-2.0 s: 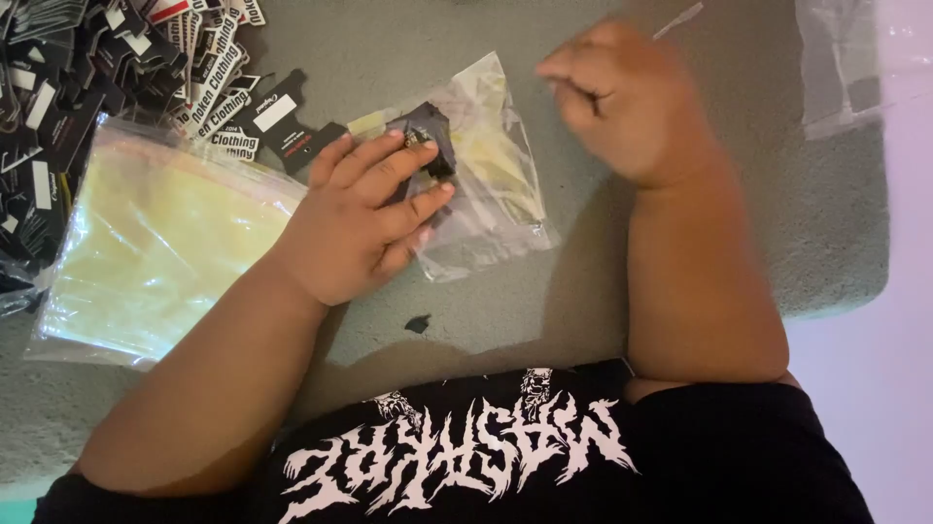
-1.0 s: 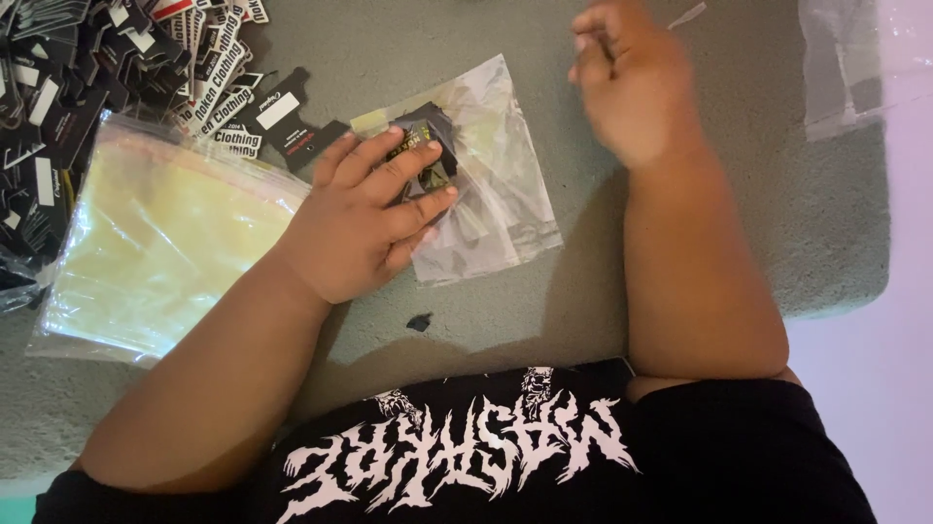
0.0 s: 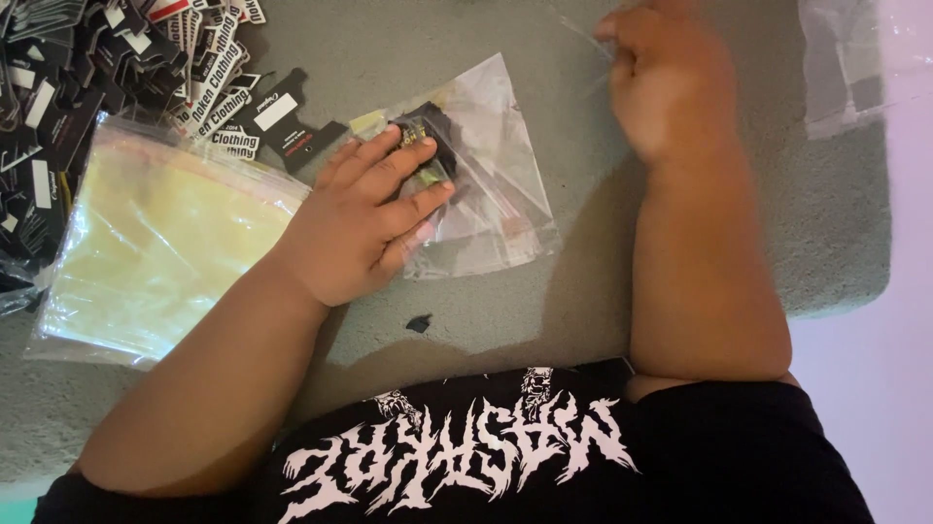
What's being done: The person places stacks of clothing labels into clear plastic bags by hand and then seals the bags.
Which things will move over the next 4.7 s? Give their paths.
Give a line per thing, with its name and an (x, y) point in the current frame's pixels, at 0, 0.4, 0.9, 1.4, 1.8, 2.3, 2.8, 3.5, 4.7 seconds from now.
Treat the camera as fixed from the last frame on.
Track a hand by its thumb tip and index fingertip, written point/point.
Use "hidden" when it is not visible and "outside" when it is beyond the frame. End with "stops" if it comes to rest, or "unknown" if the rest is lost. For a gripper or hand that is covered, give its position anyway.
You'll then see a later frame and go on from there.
clear plastic bag with labels: (461, 169) (450, 165) (437, 134) (435, 143) (439, 137) (446, 144) (440, 138) (458, 149) (452, 166)
thin clear peel-off strip: (586, 35) (613, 58) stops
left hand: (422, 231)/(449, 189) (387, 185)/(411, 147) (381, 175)/(402, 143) (422, 224)/(431, 178) (391, 198)/(420, 163) (377, 170)/(401, 172) (423, 218)/(408, 169) (401, 187)/(395, 196) (419, 204)/(418, 185)
right hand: (633, 53)/(600, 29) (498, 199)/(474, 139) (511, 169)/(502, 165) (512, 196)/(499, 169) (518, 119)/(509, 147) (508, 117)/(496, 109) (505, 85)/(505, 101) (500, 81)/(511, 104) (485, 98)/(491, 107)

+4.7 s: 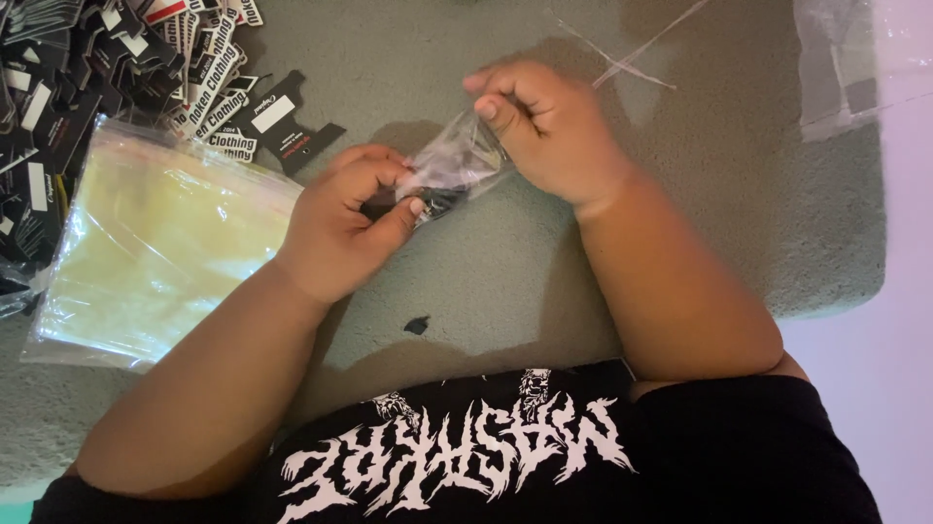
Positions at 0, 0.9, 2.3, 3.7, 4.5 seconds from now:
clear plastic bag with labels: (449, 167) (411, 144) (431, 146) (439, 162) (432, 185)
left hand: (416, 205)/(416, 186) (354, 169)/(378, 163) (396, 181)/(384, 205) (405, 200)/(386, 156) (403, 220)/(393, 125)
right hand: (481, 100)/(488, 109) (482, 126)/(485, 116) (487, 125)/(511, 138) (516, 144)/(517, 138) (462, 176)/(454, 154)

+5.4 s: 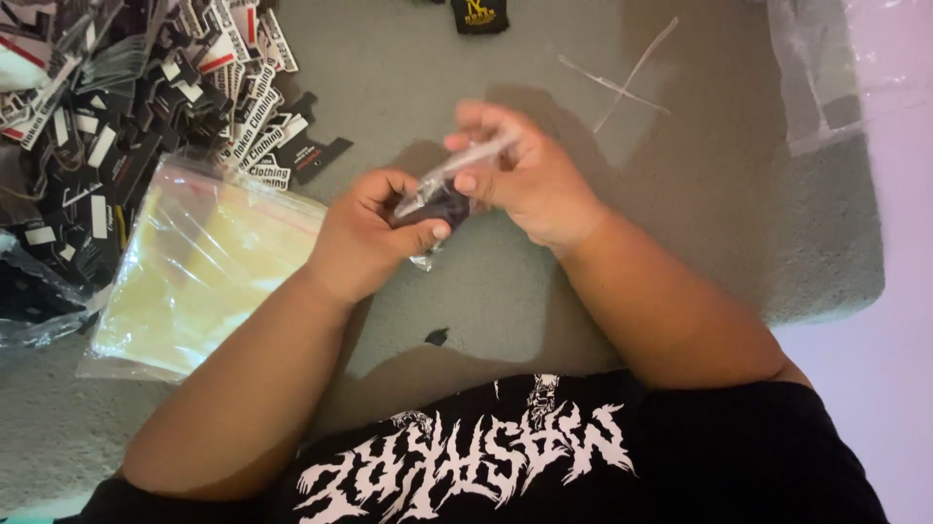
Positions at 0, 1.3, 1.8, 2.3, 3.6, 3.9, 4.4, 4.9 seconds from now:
left hand: (445, 229)/(418, 200) (443, 220)/(434, 195) (444, 220)/(437, 200) (467, 291)/(461, 265) (479, 402)/(477, 398) (482, 403)/(480, 393) (483, 399)/(484, 391) (489, 396)/(489, 386)

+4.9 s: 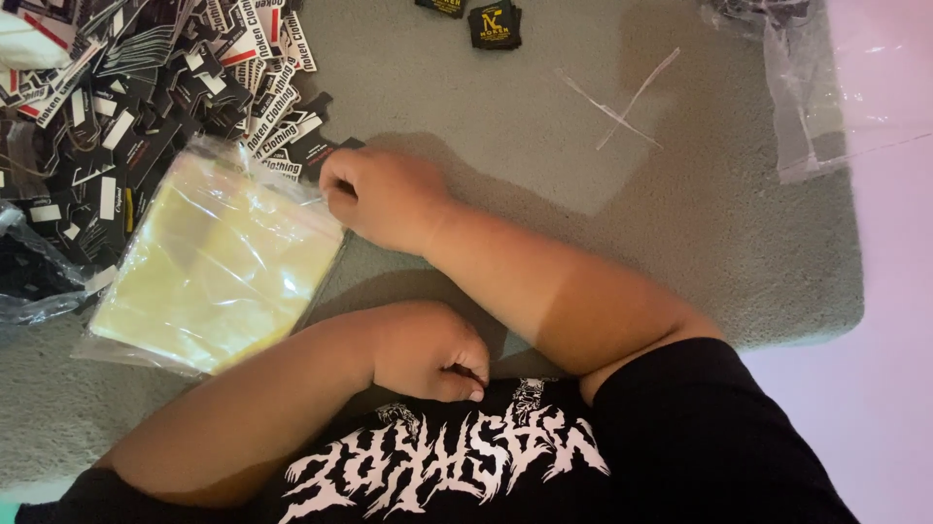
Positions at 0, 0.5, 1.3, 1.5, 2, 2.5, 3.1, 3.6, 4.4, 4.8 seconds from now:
clear plastic bag: hidden (265, 195) (375, 100) (437, 124) (474, 260) (474, 288) (471, 294) (324, 133) (411, 128) (396, 132)
stack of black and yellow labels: (496, 26) (496, 26) (496, 26) (496, 26) (496, 26) (492, 29) (463, 31) (510, 53) (457, 144) (459, 172)
left hand: (483, 396)/(483, 387) (483, 396)/(484, 386) (475, 384)/(477, 386) (481, 316)/(472, 312) (412, 209)/(416, 202) (439, 263)/(432, 224) (418, 218)/(413, 216) (375, 176)/(367, 188) (421, 227)/(409, 200) (405, 205)/(390, 214)
right hand: (333, 188)/(340, 196) (334, 180)/(327, 151) (405, 44)/(398, 57) (478, 48)/(479, 69) (448, 173)/(436, 179) (485, 28)/(509, 22) (458, 34)/(472, 20) (511, 103)/(547, 37) (467, 162)/(459, 142) (460, 200)/(468, 121)

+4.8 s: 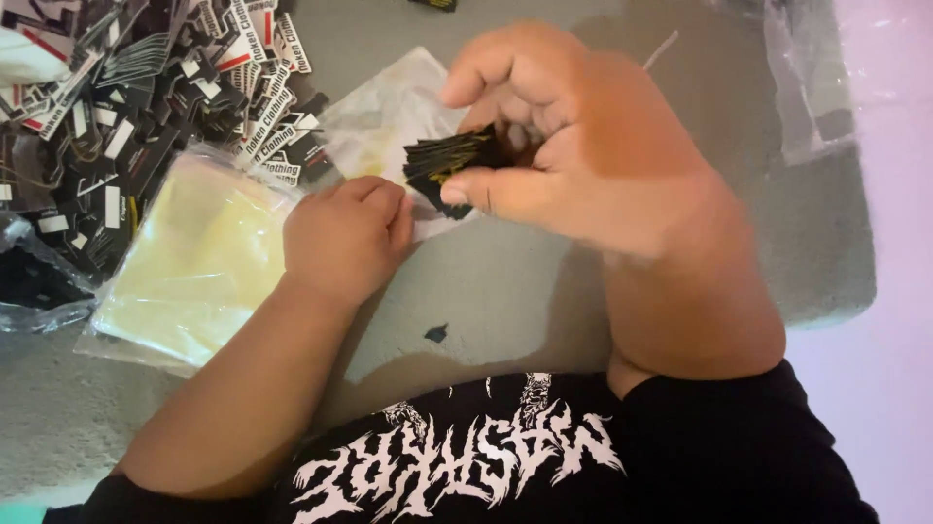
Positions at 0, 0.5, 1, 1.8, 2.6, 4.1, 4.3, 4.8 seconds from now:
stack of black and yellow labels: (446, 166) (443, 200) (433, 171) (442, 173) (424, 187) (429, 163) (433, 162) (426, 181)
left hand: (403, 203)/(389, 213) (400, 196)/(395, 190) (417, 203)/(408, 204) (466, 254)/(464, 255) (419, 226)/(395, 168) (345, 162)/(298, 123) (314, 148)/(358, 141) (355, 168)/(400, 153)
right hand: (452, 195)/(456, 115) (447, 212)/(462, 174) (428, 179)/(458, 150) (435, 177)/(445, 147) (443, 174)/(435, 154) (448, 178)/(465, 186) (451, 172)/(466, 182) (441, 194)/(449, 186)

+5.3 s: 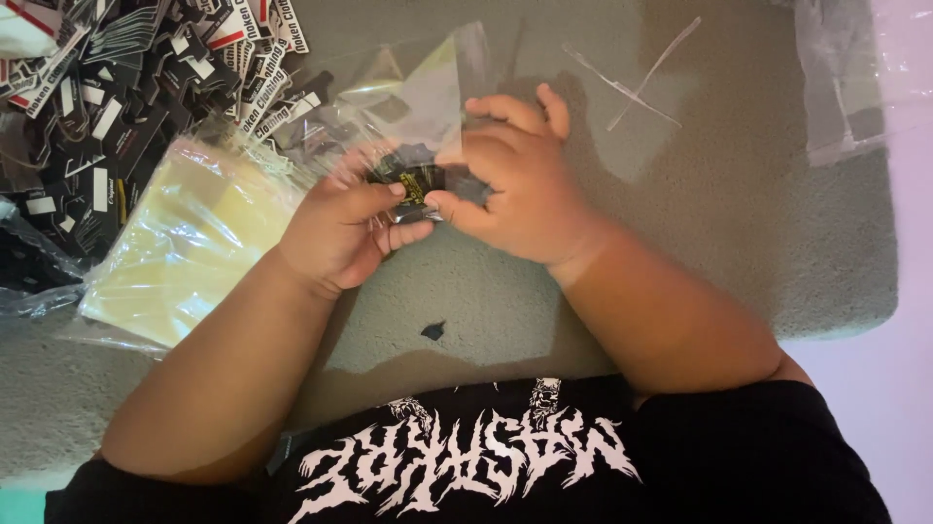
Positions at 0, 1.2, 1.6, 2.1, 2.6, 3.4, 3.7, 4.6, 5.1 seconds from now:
clear plastic bag: (408, 124) (409, 127) (415, 127) (428, 128) (435, 132) (442, 159) (440, 148) (422, 137) (446, 144)
stack of black and yellow labels: (413, 183) (406, 178) (402, 180) (419, 179) (421, 180) (427, 214) (427, 206) (388, 174) (379, 168)
left hand: (406, 191)/(409, 150) (410, 206)/(411, 152) (410, 209)/(405, 158) (415, 207)/(407, 158) (422, 212)/(424, 157) (446, 235)/(450, 203) (434, 222)/(432, 180) (415, 194)/(406, 171) (403, 192)/(382, 150)
right hand: (428, 198)/(444, 170) (434, 199)/(425, 180) (430, 208)/(443, 173) (452, 185)/(447, 159) (455, 190)/(452, 169) (454, 245)/(448, 183) (453, 222)/(455, 194) (452, 221)/(424, 186) (567, 66)/(572, 104)

